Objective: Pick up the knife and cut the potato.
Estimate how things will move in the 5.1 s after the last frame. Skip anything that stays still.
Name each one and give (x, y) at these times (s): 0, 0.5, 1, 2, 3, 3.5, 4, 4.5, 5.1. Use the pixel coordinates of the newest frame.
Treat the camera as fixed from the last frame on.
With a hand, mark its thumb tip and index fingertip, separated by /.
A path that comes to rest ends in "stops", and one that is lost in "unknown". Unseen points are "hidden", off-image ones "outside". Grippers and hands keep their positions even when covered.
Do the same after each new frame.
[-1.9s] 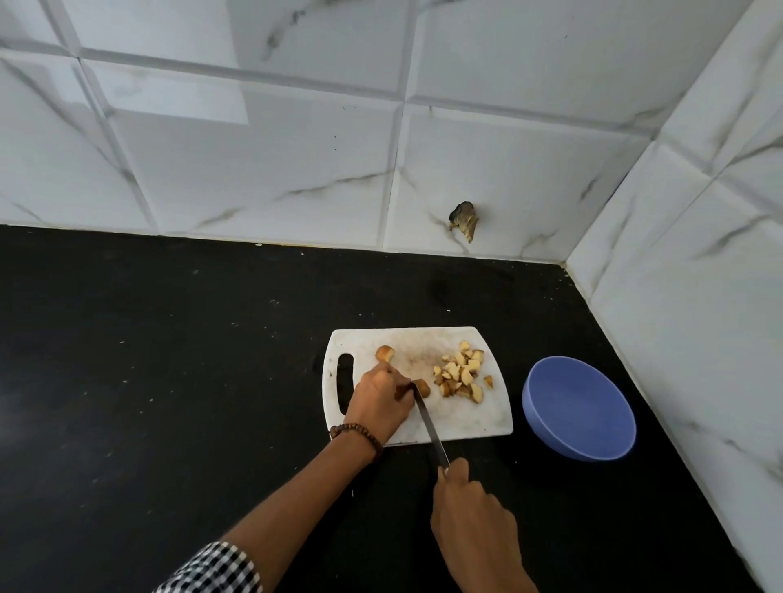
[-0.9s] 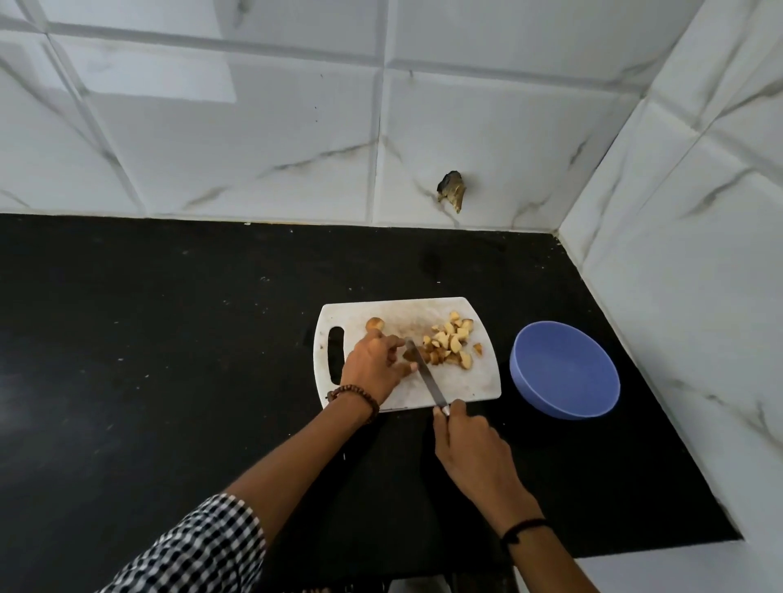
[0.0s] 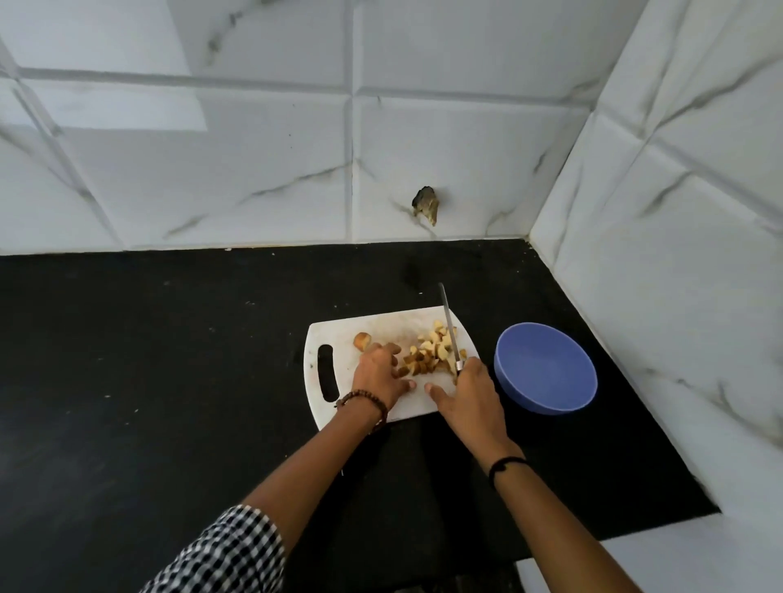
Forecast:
black-handled kitchen knife: (458, 362) (454, 331) (419, 327) (410, 375) (406, 383) (401, 376) (419, 404) (442, 414) (409, 364)
small brown potato piece: (403, 367) (415, 348) hidden hidden hidden hidden hidden hidden hidden
brown-skinned potato chunk: (362, 341) (362, 341) (365, 341) (382, 364) (383, 363) (384, 362) (385, 360) (392, 363) (375, 374)
left hand: (414, 382)/(399, 352) (418, 356)/(418, 339) (375, 344)/(364, 319) (387, 360)/(382, 351) (383, 359)/(381, 354) (381, 357)/(377, 359) (379, 362)/(381, 361) (392, 362)/(385, 355) (371, 374)/(377, 360)
right hand: (428, 383)/(456, 361) (445, 361)/(457, 332) (412, 345)/(421, 323) (405, 370)/(411, 392) (397, 381)/(403, 397) (389, 371)/(403, 392) (411, 403)/(422, 417) (434, 412)/(441, 444) (389, 382)/(405, 367)

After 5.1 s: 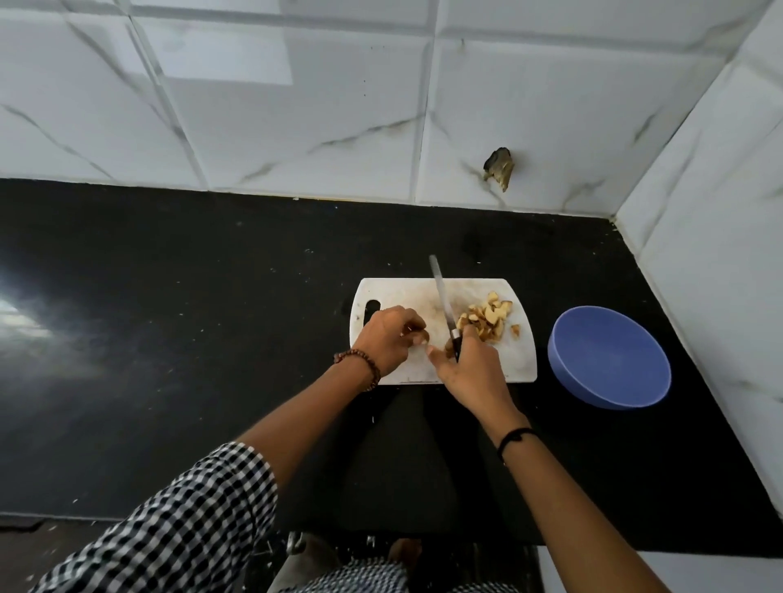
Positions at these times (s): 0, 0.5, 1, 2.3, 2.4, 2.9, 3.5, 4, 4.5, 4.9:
black-handled kitchen knife: (453, 330) (443, 307) (425, 289) (454, 337) (454, 340) (458, 340) (449, 337) (447, 352) (456, 381) (473, 399)
brown-skinned potato chunk: (417, 336) (418, 318) (396, 320) (429, 328) (430, 328) (437, 326) stops
left hand: (413, 335)/(421, 322) (408, 324)/(416, 310) (401, 317)/(402, 305) (431, 327)/(429, 321) (427, 326)/(430, 321) (427, 322)/(435, 319) (426, 324)/(433, 318) (427, 324)/(433, 319) (432, 324)/(434, 321) (430, 322)/(441, 308)
right hand: (429, 345)/(448, 333) (424, 314)/(431, 306) (418, 294)/(423, 282) (448, 333)/(447, 346) (447, 339)/(446, 347) (452, 339)/(453, 331) (443, 336)/(446, 326) (439, 355)/(441, 353) (445, 387)/(449, 382) (462, 399)/(465, 398)

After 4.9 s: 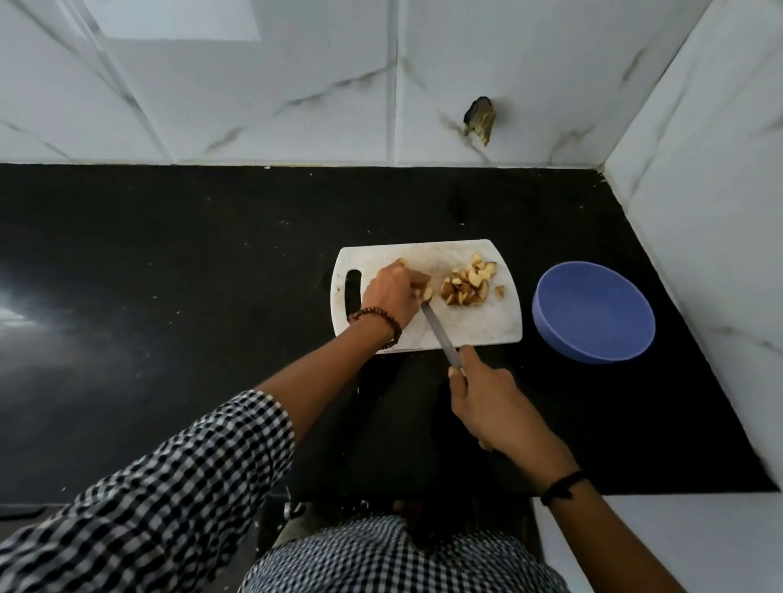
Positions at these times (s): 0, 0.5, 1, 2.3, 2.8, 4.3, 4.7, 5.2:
black-handled kitchen knife: (459, 366) (472, 359) (467, 333) (440, 314) (460, 346) (451, 323) (447, 317) (440, 312)
left hand: (414, 290)/(425, 275) (434, 290)/(429, 284) (428, 298)/(435, 285) (425, 298)/(419, 276) (425, 294)/(422, 275) stops
right hand: (448, 366)/(451, 364) (462, 359)/(465, 371) (453, 330)/(455, 342) (429, 323)/(435, 307) (449, 363)/(454, 346) (441, 323)/(442, 333) (439, 318)/(438, 324) (431, 313)/(431, 320)

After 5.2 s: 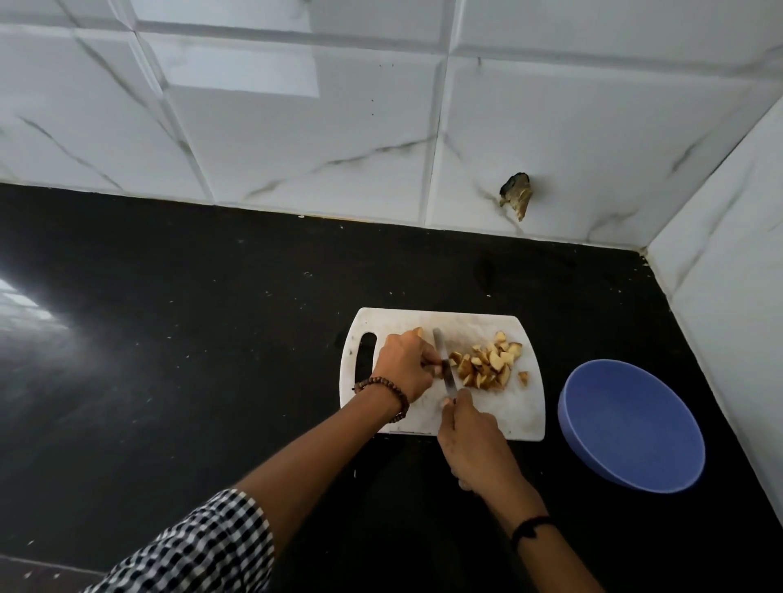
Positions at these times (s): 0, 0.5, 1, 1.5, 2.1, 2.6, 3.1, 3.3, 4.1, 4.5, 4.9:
black-handled kitchen knife: (453, 395) (463, 435) (481, 458) (471, 423) (468, 400) (460, 401) (449, 401) (449, 395) (439, 388) (447, 421) (460, 441)
cut potato wedge: (418, 333) (418, 333) (418, 333) (418, 333) (421, 339) (425, 381) (428, 376) stops
left hand: (436, 366)/(441, 360) (435, 364)/(437, 358) (429, 366)/(438, 361) (392, 344)/(399, 334) (424, 334)/(425, 324) (430, 384)/(435, 366) (430, 374)/(429, 368) (428, 373)/(429, 365) stops
right hand: (443, 396)/(443, 403) (452, 437)/(454, 441) (469, 459)/(464, 467) (463, 424)/(462, 437) (453, 397)/(454, 409) (447, 400)/(444, 414) (438, 396)/(434, 409) (440, 390)/(436, 400) (427, 395)/(433, 395) (435, 435)/(441, 435) (450, 449)/(454, 455)

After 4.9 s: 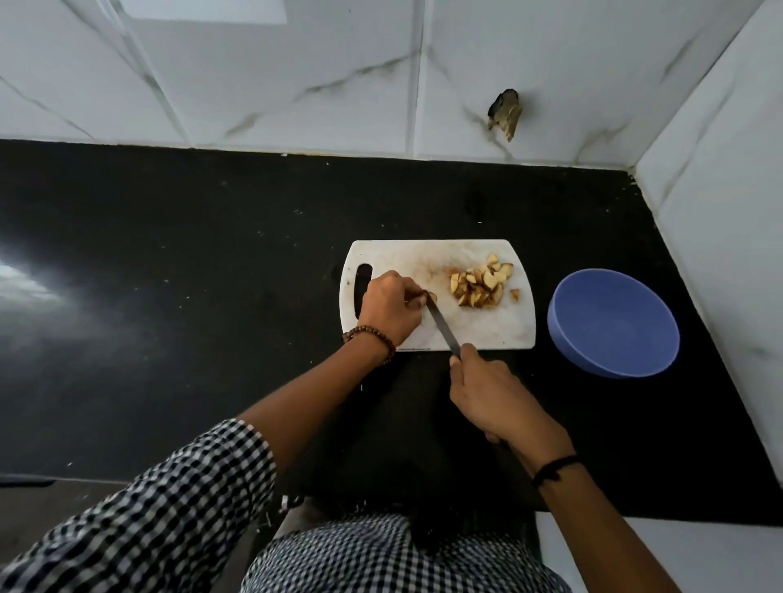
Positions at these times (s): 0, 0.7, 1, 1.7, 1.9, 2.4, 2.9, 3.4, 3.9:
black-handled kitchen knife: (458, 352) (474, 333) (461, 331) (459, 325) (455, 322) (452, 315) (447, 318) (454, 351) (467, 351)
left hand: (420, 295)/(420, 288) (424, 300)/(437, 292) (422, 299)/(427, 289) (436, 303)/(435, 295) (434, 299)/(436, 292) (436, 298)/(442, 292) (432, 297)/(437, 291) (432, 295)/(435, 288) (430, 296)/(426, 280)
right hand: (448, 358)/(453, 366) (462, 332)/(461, 344) (449, 326)/(448, 339) (447, 321)/(445, 335) (445, 318)/(443, 338) (444, 314)/(439, 331) (438, 318)/(438, 329) (442, 353)/(445, 367) (457, 352)/(454, 364)

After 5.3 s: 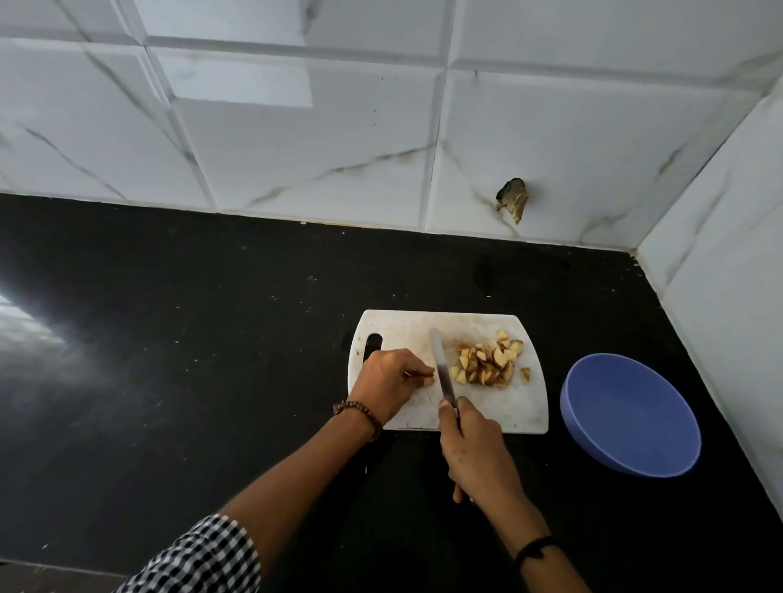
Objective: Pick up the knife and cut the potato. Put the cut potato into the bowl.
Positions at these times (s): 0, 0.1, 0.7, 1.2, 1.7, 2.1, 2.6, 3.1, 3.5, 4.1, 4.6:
black-handled kitchen knife: (451, 402) (447, 404) (447, 399) (441, 397) (441, 402) (457, 424) (466, 438) (482, 416) (431, 383) (400, 378) (411, 378)
cut potato wedge: (428, 378) (426, 377) (430, 374) (429, 372) (425, 372) (428, 369) (432, 370) (448, 359) hidden hidden hidden
left hand: (428, 376)/(431, 368) (426, 374)/(430, 367) (431, 374)/(425, 353) (430, 371)/(425, 349) (426, 371)/(424, 350) (427, 363)/(426, 348) (429, 361)/(427, 360) (432, 378)/(432, 368) (401, 358)/(402, 341) (384, 354)/(391, 342) (397, 344)/(400, 329)
right hand: (441, 401)/(437, 413) (438, 402)/(434, 414) (437, 399)/(434, 409) (428, 400)/(434, 404) (432, 410)/(437, 411) (447, 431)/(453, 441) (457, 440)/(463, 450) (470, 416)/(472, 427) (414, 377)/(424, 386) (387, 377)/(408, 368) (409, 356)/(430, 361)

